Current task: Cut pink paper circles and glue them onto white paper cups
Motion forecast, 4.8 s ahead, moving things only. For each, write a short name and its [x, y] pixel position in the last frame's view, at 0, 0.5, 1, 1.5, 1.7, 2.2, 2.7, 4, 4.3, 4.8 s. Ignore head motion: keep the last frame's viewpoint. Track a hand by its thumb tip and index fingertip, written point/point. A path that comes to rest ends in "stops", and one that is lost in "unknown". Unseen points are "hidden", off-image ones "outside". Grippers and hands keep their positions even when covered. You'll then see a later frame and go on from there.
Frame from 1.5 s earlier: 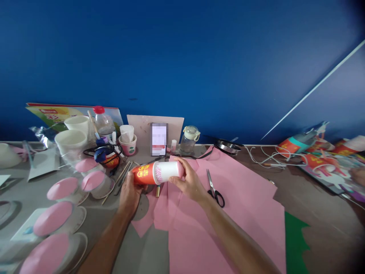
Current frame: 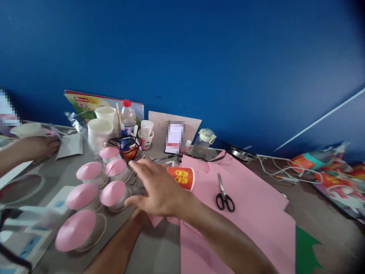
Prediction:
red paper cup: [181, 178] [181, 172] [165, 169] [154, 164] [156, 165] [156, 165] [169, 172] [191, 192] [195, 196] [189, 203]
pink paper scrap with curved cutouts: [155, 220] [155, 220] [155, 220] [155, 220] [158, 211] [214, 156] [204, 204] [209, 203] stops
left hand: [168, 170]/[167, 164] [172, 178]/[171, 165] [164, 169]/[162, 165] [153, 164]/[152, 166] [153, 164]/[153, 163] [155, 164]/[154, 160] [169, 173]/[166, 169] [193, 202]/[188, 181] [197, 206]/[193, 185] [190, 216]/[188, 189]
right hand: [126, 203]/[127, 164] [180, 186]/[184, 165] [216, 185]/[213, 177] [162, 199]/[157, 197] [164, 199]/[161, 199] [210, 155]/[209, 157] [202, 177]/[201, 178] [196, 223]/[194, 195] [197, 222]/[202, 182] [200, 228]/[203, 185]

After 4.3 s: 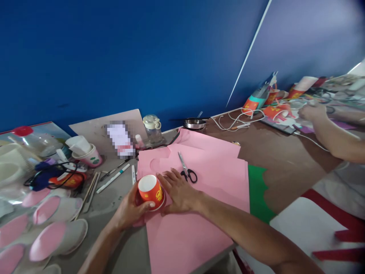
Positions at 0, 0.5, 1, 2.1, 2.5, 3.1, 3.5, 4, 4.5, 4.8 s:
red paper cup: [151, 192] [152, 200] [152, 201] [151, 203] [150, 203] [150, 203] [151, 201] [133, 185] [146, 191] [152, 196]
left hand: [153, 202]/[149, 182] [153, 213]/[148, 187] [153, 213]/[147, 187] [153, 215]/[149, 188] [152, 215]/[148, 189] [150, 215]/[147, 188] [152, 214]/[150, 187] [139, 193]/[129, 175] [148, 199]/[139, 182] [154, 205]/[144, 184]
right hand: [159, 215]/[156, 174] [162, 219]/[157, 177] [163, 219]/[158, 179] [163, 218]/[158, 180] [163, 218]/[158, 181] [164, 217]/[157, 185] [165, 218]/[158, 190] [166, 192]/[163, 180] [166, 196]/[164, 186] [169, 187]/[164, 185]

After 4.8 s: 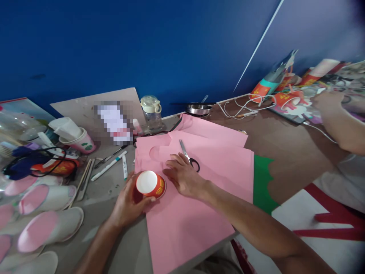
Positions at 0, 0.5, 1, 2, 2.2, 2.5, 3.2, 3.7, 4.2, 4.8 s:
red paper cup: [151, 185] [151, 184] [106, 170] [99, 174] stops
black-handled scissors: [188, 158] [188, 158] [188, 158] [188, 158] [188, 158] [188, 158] [183, 153] [170, 166] [171, 162] [174, 157]
pink paper scrap with curved cutouts: [168, 183] [168, 183] [168, 183] [168, 183] [168, 183] [168, 183] [168, 183] [152, 184] [145, 185] [156, 199]
left hand: [152, 194]/[141, 173] [151, 193]/[143, 173] [110, 172]/[86, 167] [134, 186]/[141, 185] [145, 185]/[147, 182] [149, 187]/[153, 182] [139, 181]/[138, 172] [133, 181]/[135, 175] [124, 179]/[127, 172] [143, 185]/[141, 193]
right hand: [169, 176]/[164, 174] [170, 172]/[166, 170] [170, 173]/[162, 171] [185, 154]/[183, 153] [186, 158]/[187, 157] [185, 164]/[182, 158] [184, 154]/[184, 153] [172, 173]/[167, 169] [171, 169]/[165, 163] [170, 165]/[169, 153]

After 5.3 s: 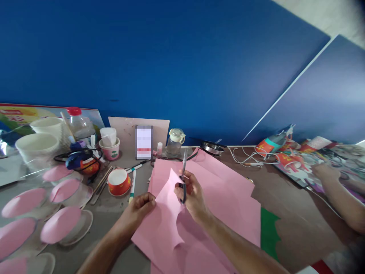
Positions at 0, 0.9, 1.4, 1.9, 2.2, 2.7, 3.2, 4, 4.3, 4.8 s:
black-handled scissors: [184, 180] [179, 177] [173, 180] [176, 180] [176, 184] [173, 189] [171, 192] [170, 192] [176, 182] [176, 176]
pink paper scrap with curved cutouts: [160, 221] [160, 208] [159, 200] [151, 199] [149, 198] [148, 199] [153, 201] [146, 205] [153, 198] [156, 204]
right hand: [173, 188]/[179, 174] [169, 188]/[174, 171] [168, 190]/[173, 172] [172, 192]/[169, 178] [178, 192]/[170, 183] [174, 199]/[168, 192] [173, 201]/[167, 195] [173, 203]/[168, 198] [175, 190]/[171, 183] [179, 180]/[177, 173]

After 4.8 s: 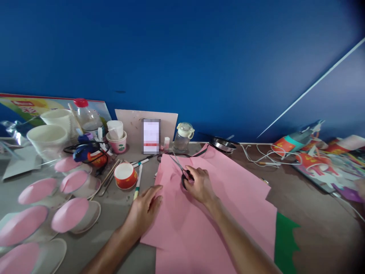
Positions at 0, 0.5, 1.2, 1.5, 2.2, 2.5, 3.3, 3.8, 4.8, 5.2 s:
black-handled scissors: [184, 173] [179, 175] [177, 177] [178, 176] [184, 170] [184, 170] [187, 179] stops
pink paper scrap with curved cutouts: [163, 209] [162, 213] [164, 216] [168, 217] [171, 218] [174, 210] [174, 206] [162, 197] [151, 216] [151, 216]
left hand: [160, 195]/[164, 188] [159, 196]/[162, 195] [160, 201]/[162, 191] [161, 201]/[165, 191] [164, 207]/[168, 197] [162, 206]/[165, 197] [163, 208]/[170, 198] [159, 201]/[165, 195] [135, 176]/[122, 165] [132, 176]/[118, 164]
right hand: [186, 176]/[184, 169] [182, 181]/[181, 169] [181, 184]/[181, 171] [183, 182]/[181, 172] [187, 176]/[187, 166] [189, 176]/[185, 170] [181, 180]/[177, 177] [173, 191]/[170, 190] [169, 181]/[163, 182] [141, 187]/[138, 186]

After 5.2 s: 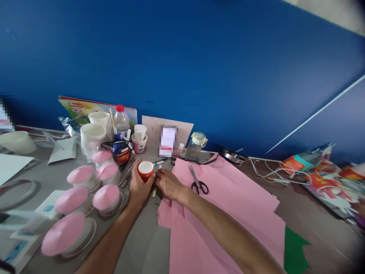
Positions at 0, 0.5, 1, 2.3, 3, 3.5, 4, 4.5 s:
white marker with teal band: [157, 180] [173, 173] [182, 197] [186, 204] [186, 206] [205, 182] [210, 178] [203, 177]
pale yellow marker cap: [154, 193] [167, 176] [174, 191] [171, 183] [172, 182] [171, 183] [172, 194] [173, 205]
left hand: [152, 173]/[141, 161] [151, 173]/[138, 161] [181, 195]/[182, 196] [176, 184]/[175, 187] [171, 180]/[172, 185] [175, 185]/[176, 187] [174, 198]/[180, 193] [164, 185]/[164, 179]
right hand: [158, 184]/[154, 183] [172, 176]/[168, 174] [178, 199]/[179, 204] [181, 202]/[178, 210] [184, 206]/[178, 217] [204, 180]/[193, 181] [211, 177]/[203, 174] [201, 182]/[199, 174]

